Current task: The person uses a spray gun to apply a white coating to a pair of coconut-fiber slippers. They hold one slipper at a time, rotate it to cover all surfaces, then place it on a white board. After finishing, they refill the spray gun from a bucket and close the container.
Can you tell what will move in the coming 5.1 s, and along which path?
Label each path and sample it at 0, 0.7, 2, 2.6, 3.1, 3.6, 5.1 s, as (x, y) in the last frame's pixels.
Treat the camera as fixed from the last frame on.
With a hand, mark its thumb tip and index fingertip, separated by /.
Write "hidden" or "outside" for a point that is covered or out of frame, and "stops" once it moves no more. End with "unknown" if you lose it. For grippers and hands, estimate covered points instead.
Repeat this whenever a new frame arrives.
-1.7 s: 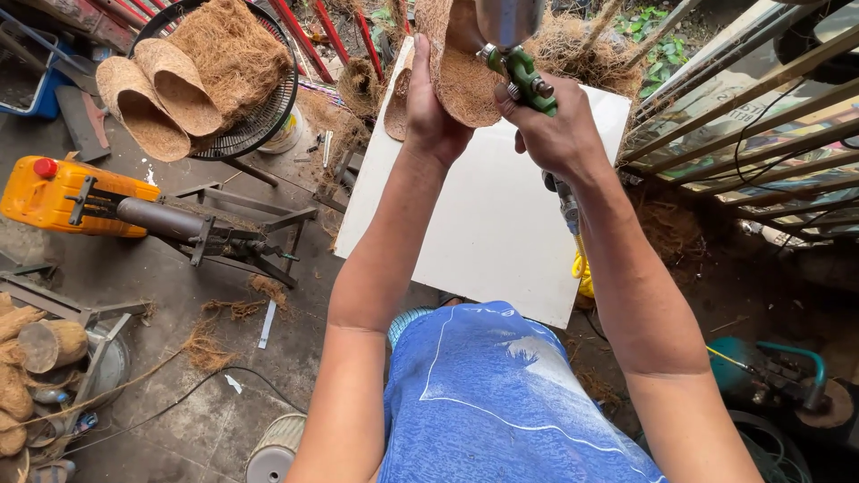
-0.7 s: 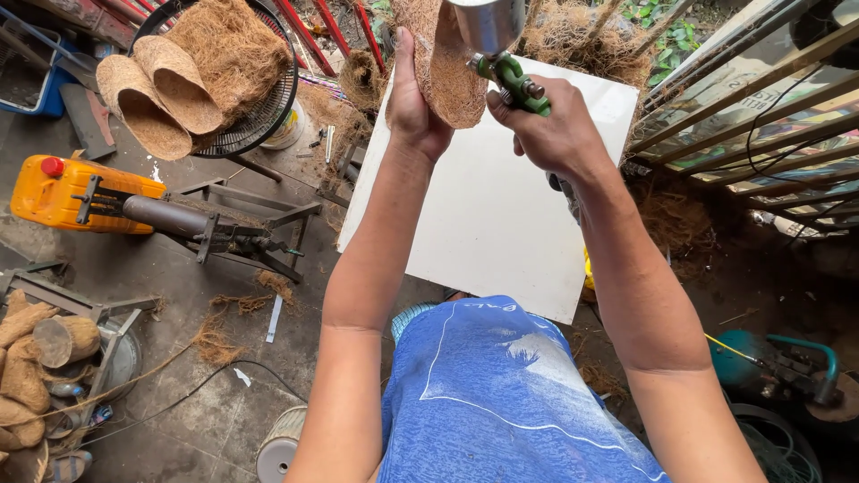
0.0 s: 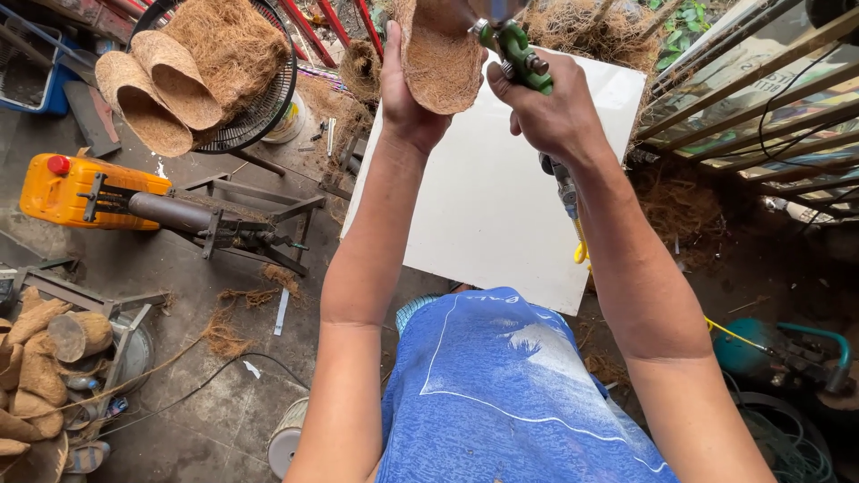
coconut-fiber slipper: (442, 47) (440, 53) (432, 65) (422, 75) (425, 69) (432, 67) (448, 77)
green spray gun with metal cup: (507, 38) (516, 40) (507, 74) (481, 101) (494, 109) (505, 112) (540, 81)
left hand: (391, 22)/(457, 18) (398, 24)/(464, 24) (394, 36)/(409, 15) (387, 44)/(422, 30) (382, 46)/(411, 29) (384, 49)/(410, 31) (419, 76)/(458, 72)
right hand: (487, 67)/(508, 96) (491, 66)/(504, 92) (495, 103)/(515, 129) (478, 136)/(501, 155) (485, 141)/(507, 161) (499, 143)/(520, 162) (521, 115)/(533, 130)

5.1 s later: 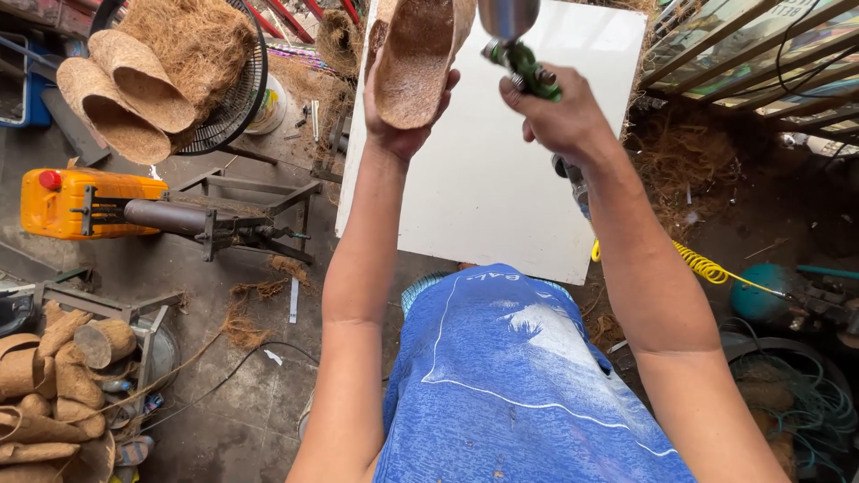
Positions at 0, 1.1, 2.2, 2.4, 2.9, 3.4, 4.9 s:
coconut-fiber slipper: (419, 51) (418, 71) (409, 87) (411, 88) (406, 98) (414, 101) (413, 86)
green spray gun with metal cup: (515, 48) (518, 85) (528, 64) (538, 59) (482, 106) (541, 65) (485, 87)
left hand: (386, 53)/(429, 43) (370, 83)/(392, 86) (367, 101)/(385, 86) (372, 99)/(387, 86) (388, 96)/(403, 86) (387, 108)/(403, 97) (409, 103)/(402, 67)
right hand: (498, 89)/(513, 105) (503, 123)/(531, 142) (509, 106)/(534, 130) (515, 100)/(540, 125) (478, 143)/(507, 160) (522, 101)/(544, 127) (485, 129)/(504, 147)

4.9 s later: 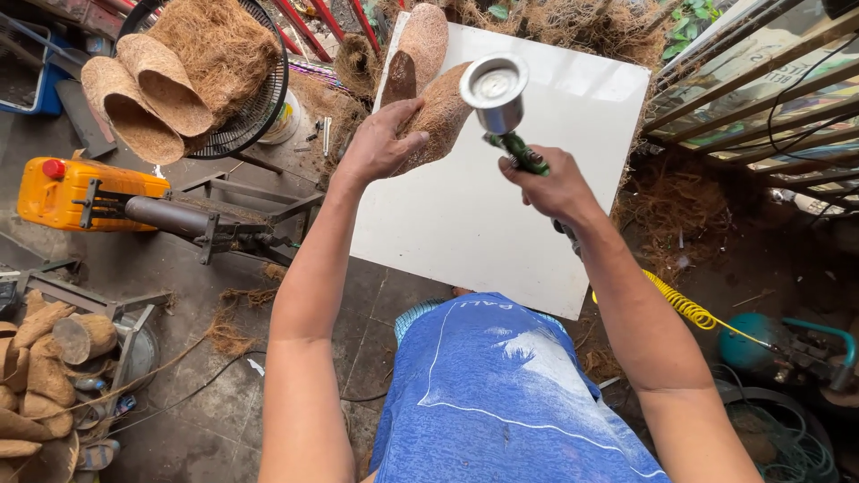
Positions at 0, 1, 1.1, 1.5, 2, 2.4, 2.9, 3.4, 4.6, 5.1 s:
coconut-fiber slipper: (434, 118) (438, 126) (437, 133) (432, 141) (431, 134) (434, 139) (435, 146) (427, 164) (458, 152) (473, 169)
green spray gun with metal cup: (503, 126) (532, 127) (548, 117) (552, 132) (515, 157) (510, 156) (542, 132) (551, 128) (562, 141) (570, 134)
left hand: (428, 133)/(424, 99) (408, 171)/(406, 113) (408, 171)/(405, 117) (394, 159)/(414, 151) (393, 145)/(431, 146) (399, 149)/(436, 152) (396, 159)/(432, 169) (377, 166)/(398, 167) (426, 164)/(440, 140) (419, 184)/(393, 129)
right hand: (500, 165)/(517, 183) (527, 162)/(545, 181) (533, 154)/(549, 174) (524, 157)/(541, 177) (499, 186)/(521, 202) (496, 187)/(518, 203) (521, 161)/(541, 182) (538, 161)/(558, 182) (528, 185)/(540, 165) (545, 182)/(550, 166)

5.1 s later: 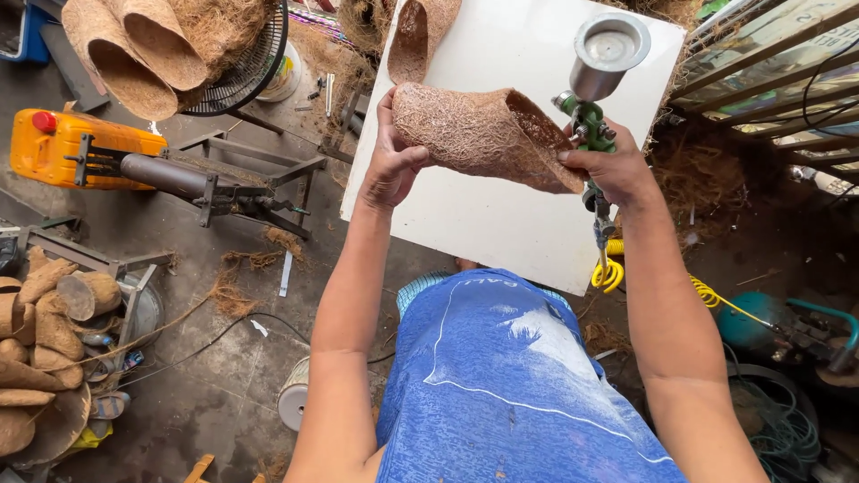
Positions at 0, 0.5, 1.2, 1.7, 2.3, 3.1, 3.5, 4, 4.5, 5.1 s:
coconut-fiber slipper: (483, 136) (444, 68) (446, 65) (445, 67) (446, 66) (450, 67) (504, 96) (514, 103) (481, 95) (463, 103)
green spray gun with metal cup: (591, 99) (576, 108) (551, 106) (557, 93) (577, 100) (582, 97) (662, 66) (671, 67) (666, 73) (538, 130)
left hand: (425, 151)/(398, 88) (423, 100)/(363, 73) (438, 103)/(367, 58) (429, 106)/(361, 60) (396, 99)/(361, 88) (399, 97)/(373, 93) (427, 112)/(418, 111) (439, 131)/(422, 113) (423, 135)/(412, 120) (435, 125)/(423, 110)
right hand: (560, 152)/(566, 134) (549, 137)/(555, 149) (532, 138)/(544, 157) (533, 130)/(544, 147) (543, 129)/(556, 157) (549, 125)/(561, 147) (597, 108)/(614, 88) (607, 102)/(620, 96) (621, 91)/(620, 100) (520, 163)/(535, 183)

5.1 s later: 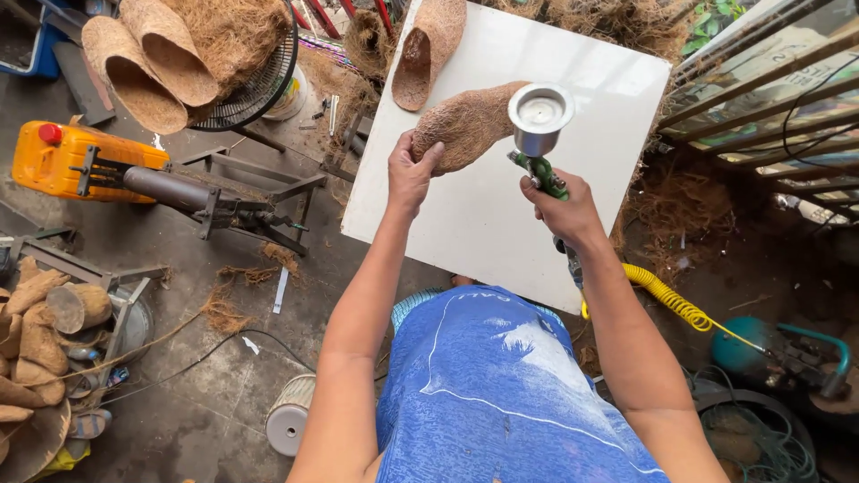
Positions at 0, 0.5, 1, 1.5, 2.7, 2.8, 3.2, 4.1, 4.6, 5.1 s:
coconut-fiber slipper: (467, 125) (465, 120) (463, 114) (474, 116) (514, 146) (501, 129) (486, 97) (491, 109) (492, 156) (484, 126)
green spray gun with metal cup: (538, 150) (544, 148) (560, 142) (571, 135) (581, 145) (579, 144) (561, 165) (597, 143) (729, 232) (708, 290)
left hand: (440, 144)/(428, 130) (433, 143)/(421, 131) (418, 145)/(404, 131) (428, 155)/(410, 136) (459, 173)/(500, 174) (453, 161)/(492, 159) (447, 133)/(463, 122) (455, 139)/(460, 124) (486, 203)/(474, 169) (485, 180)/(463, 149)
right hand: (521, 181)/(535, 200) (519, 180)/(534, 201) (533, 168)/(545, 188) (542, 153)/(548, 168) (541, 159)/(560, 146) (547, 165)/(558, 169) (536, 188)/(552, 211) (567, 163)/(573, 171) (682, 235)/(679, 222) (664, 293)/(660, 280)

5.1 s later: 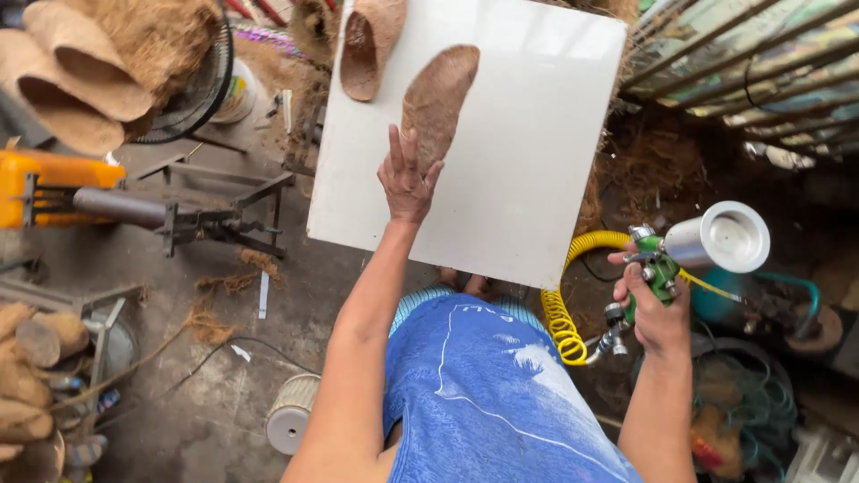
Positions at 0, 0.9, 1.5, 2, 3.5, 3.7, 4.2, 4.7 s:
coconut-fiber slipper: (436, 107) (394, 55) (399, 65) stops
green spray gun with metal cup: (674, 255) (566, 229) (456, 218) (279, 279) (123, 235) (119, 229) (144, 209) (195, 184)
round black wire tray with slippers and coconut fiber: (123, 51) (123, 51) (123, 51) (123, 51) (53, 20) outside (366, 142) (507, 205)
left hand: (443, 165)/(415, 135) (401, 118)/(368, 73) (460, 302)/(453, 245) (329, 305)/(311, 283) (149, 234)/(154, 237) (144, 236)/(150, 228) (179, 238)/(183, 220) (228, 219)/(232, 203)
right hand: (631, 263)/(627, 250) (536, 246)/(531, 231) (424, 243)/(427, 239) (240, 335)/(249, 289) (204, 121)/(215, 114) (215, 121)/(225, 119) (391, 254)/(407, 242) (462, 271)/(467, 267)

